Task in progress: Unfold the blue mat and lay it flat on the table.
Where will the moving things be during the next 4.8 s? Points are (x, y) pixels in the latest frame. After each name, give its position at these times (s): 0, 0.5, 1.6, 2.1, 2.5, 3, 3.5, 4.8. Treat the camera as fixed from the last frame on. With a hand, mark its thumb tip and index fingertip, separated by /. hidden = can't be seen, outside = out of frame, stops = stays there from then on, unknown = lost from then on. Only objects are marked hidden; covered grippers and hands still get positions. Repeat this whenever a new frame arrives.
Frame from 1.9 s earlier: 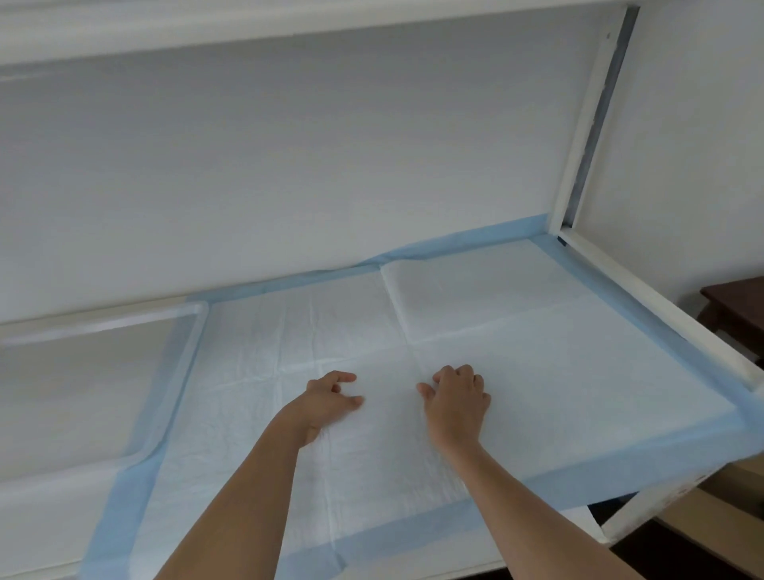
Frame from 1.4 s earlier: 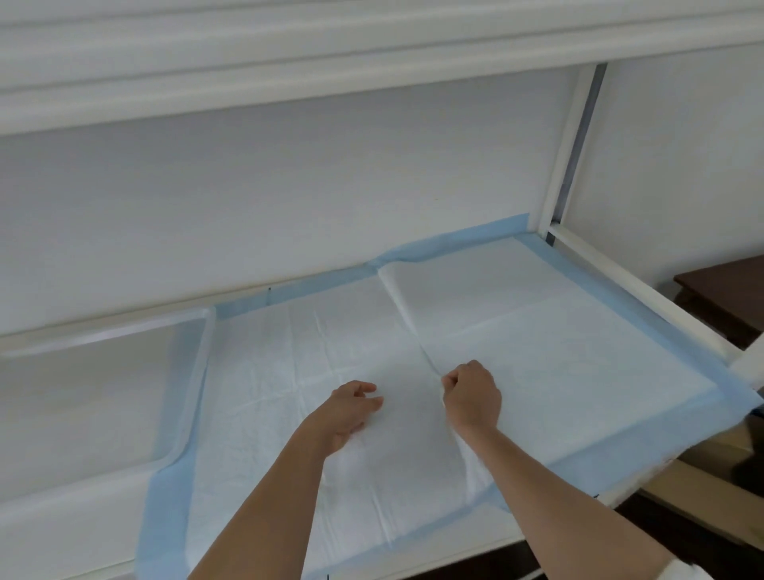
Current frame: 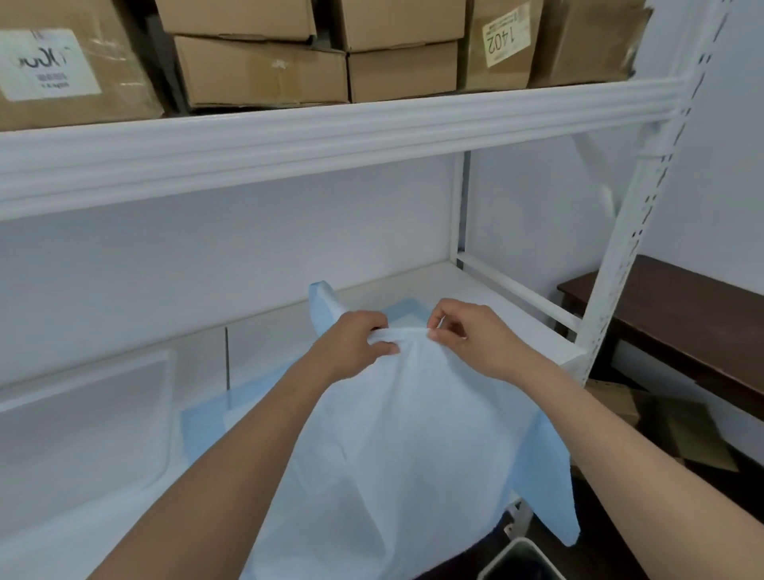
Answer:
blue-edged white mat: (400, 431) (413, 440) (456, 450) (458, 451) (434, 440) (417, 443) (422, 445) (481, 436)
left hand: (396, 344)/(376, 346) (388, 319)/(370, 325) (429, 368)/(423, 367) (412, 383)/(398, 372) (358, 360)/(351, 361) (347, 371)/(343, 366) (372, 350)/(366, 366) (330, 364)/(320, 376)
right hand: (430, 332)/(434, 332) (494, 315)/(503, 341) (547, 302)/(546, 306) (568, 274)/(563, 296) (555, 283)/(566, 283) (546, 286)/(544, 273) (524, 304)/(526, 284) (478, 333)/(495, 350)

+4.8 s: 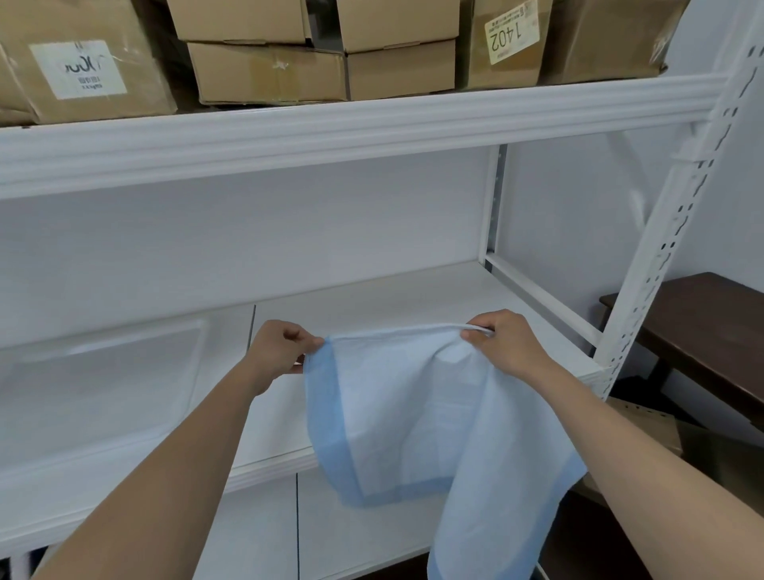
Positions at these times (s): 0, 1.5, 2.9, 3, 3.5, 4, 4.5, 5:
blue-edged white mat: (454, 431) (348, 439) (374, 374) (374, 363) (382, 361) (373, 383) (365, 385) (365, 385)
left hand: (319, 343)/(310, 354) (205, 292)/(205, 296) (284, 307)/(260, 292) (283, 309)/(255, 287) (306, 359)/(295, 343) (279, 432)/(274, 396) (288, 420)/(280, 398) (460, 435)/(446, 377)
right hand: (465, 331)/(478, 349) (480, 372)/(485, 364) (439, 277)/(435, 274) (422, 284)/(422, 259) (418, 337)/(415, 330) (407, 399)/(404, 377) (487, 401)/(498, 389) (527, 421)/(523, 419)

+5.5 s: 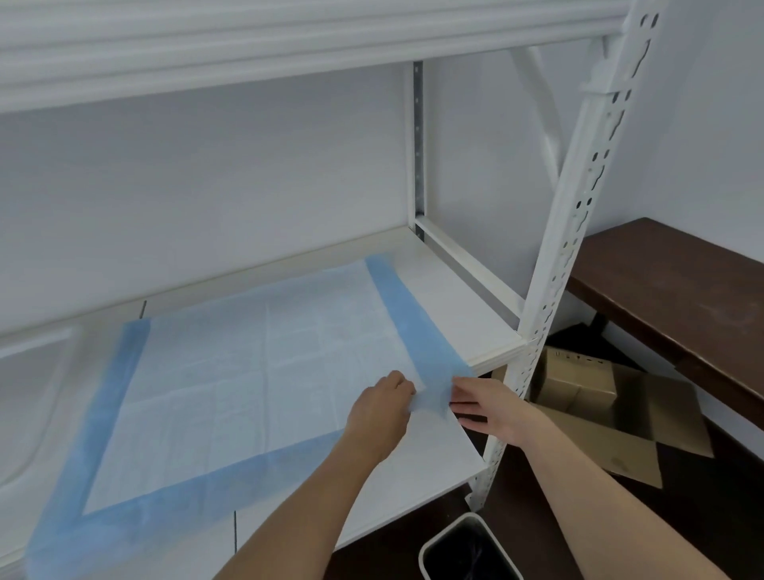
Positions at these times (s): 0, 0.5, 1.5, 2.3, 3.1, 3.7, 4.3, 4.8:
blue-edged white mat: (265, 392) (268, 390) (253, 393) (212, 379) (162, 381) (156, 397) (189, 398) (357, 547)
left hand: (400, 401)/(411, 384) (393, 379)/(404, 381) (362, 349)/(398, 330) (266, 254)/(249, 280) (170, 251)/(159, 247) (188, 362)/(135, 356) (174, 400)/(93, 444) outside
right hand: (450, 383)/(446, 390) (461, 377)/(458, 378) (415, 321)/(417, 342) (288, 267)/(282, 258) (193, 227)/(191, 233) (206, 223)/(189, 238) (311, 238)/(306, 245) (562, 328)/(551, 338)

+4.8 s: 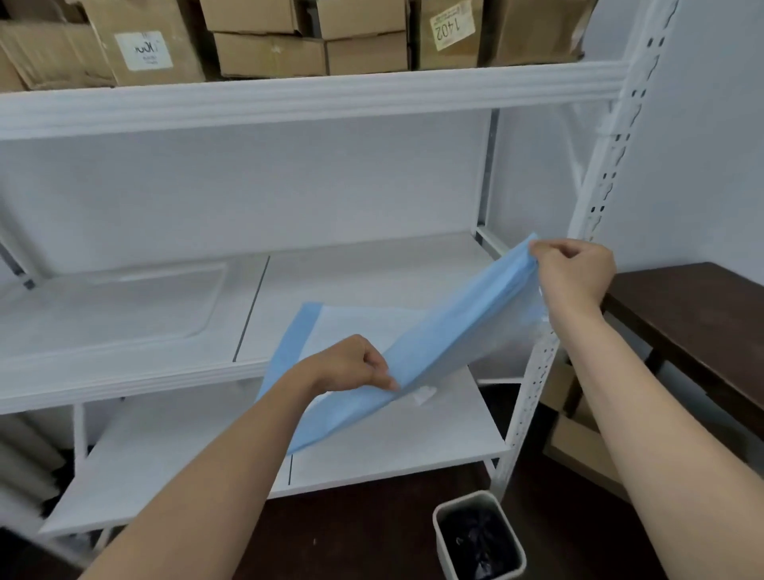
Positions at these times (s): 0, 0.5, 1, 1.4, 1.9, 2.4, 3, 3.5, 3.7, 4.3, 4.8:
blue-edged white mat: (412, 353) (424, 456) (396, 439) (388, 419) (366, 403) (371, 419) (351, 427) (312, 426) (298, 415) (271, 355) (303, 302)
left hand: (397, 387)/(371, 384) (394, 373)/(375, 376) (355, 355)/(338, 367) (330, 358)/(326, 364) (329, 390)/(290, 376) (258, 411)/(242, 408) (194, 416)/(190, 413) (108, 399)/(117, 389) (101, 379)/(112, 378) (82, 314)/(104, 306) (192, 254)/(188, 251)
right hand: (535, 241)/(529, 246) (567, 277)/(565, 289) (532, 268)/(527, 274) (523, 260)/(519, 262) (534, 276)/(529, 279) (532, 290)/(530, 290) (517, 313)/(519, 309) (499, 321)/(493, 328) (495, 308)/(489, 314) (472, 257)/(470, 262) (423, 237)/(432, 231)

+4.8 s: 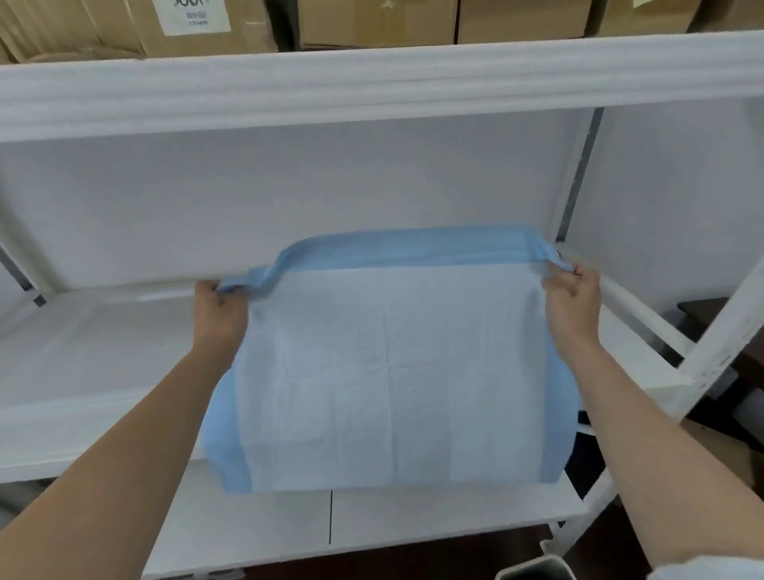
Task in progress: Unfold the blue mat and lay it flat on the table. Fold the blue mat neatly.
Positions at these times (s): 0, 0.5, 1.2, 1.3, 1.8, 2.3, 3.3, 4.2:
blue-edged white mat: (389, 365) (397, 347) (389, 346) (389, 345) (390, 351) (384, 340) stops
left hand: (238, 292)/(233, 287) (299, 319)/(288, 279) (317, 331)/(290, 289) (315, 330)/(288, 282) (316, 321)/(314, 317) (364, 377)/(354, 348) (374, 398)/(357, 345) (337, 375)/(325, 351)
right hand: (548, 275)/(558, 267) (492, 271)/(506, 252) (464, 298)/(481, 273) (457, 305)/(480, 277) (426, 310)/(425, 306) (385, 358)/(386, 343) (401, 361)/(395, 344) (492, 356)/(493, 342)

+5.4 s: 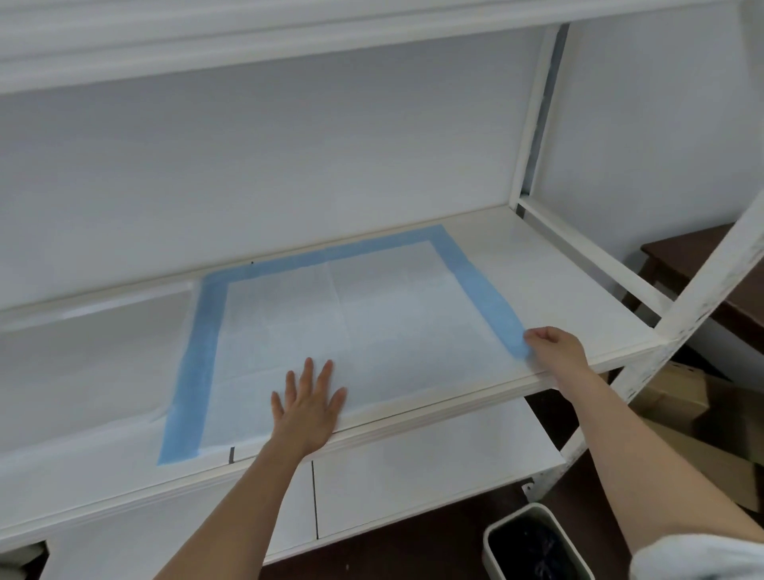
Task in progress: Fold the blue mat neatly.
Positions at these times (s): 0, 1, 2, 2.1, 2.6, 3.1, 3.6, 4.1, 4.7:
left hand: (340, 388)/(328, 360) (345, 398)/(330, 368) (347, 397)/(332, 367) (348, 397)/(332, 367) (282, 424)/(268, 394) (162, 434)/(155, 426) (199, 408)/(198, 407) (166, 341)/(163, 337) (196, 337)/(200, 333)
right hand: (527, 337)/(524, 343) (518, 327)/(519, 330) (528, 333)/(523, 328) (475, 344)/(471, 334) (420, 371)/(416, 349) (389, 365)/(375, 361) (337, 385)/(329, 375) (395, 373)/(421, 358) (439, 358)/(459, 360)

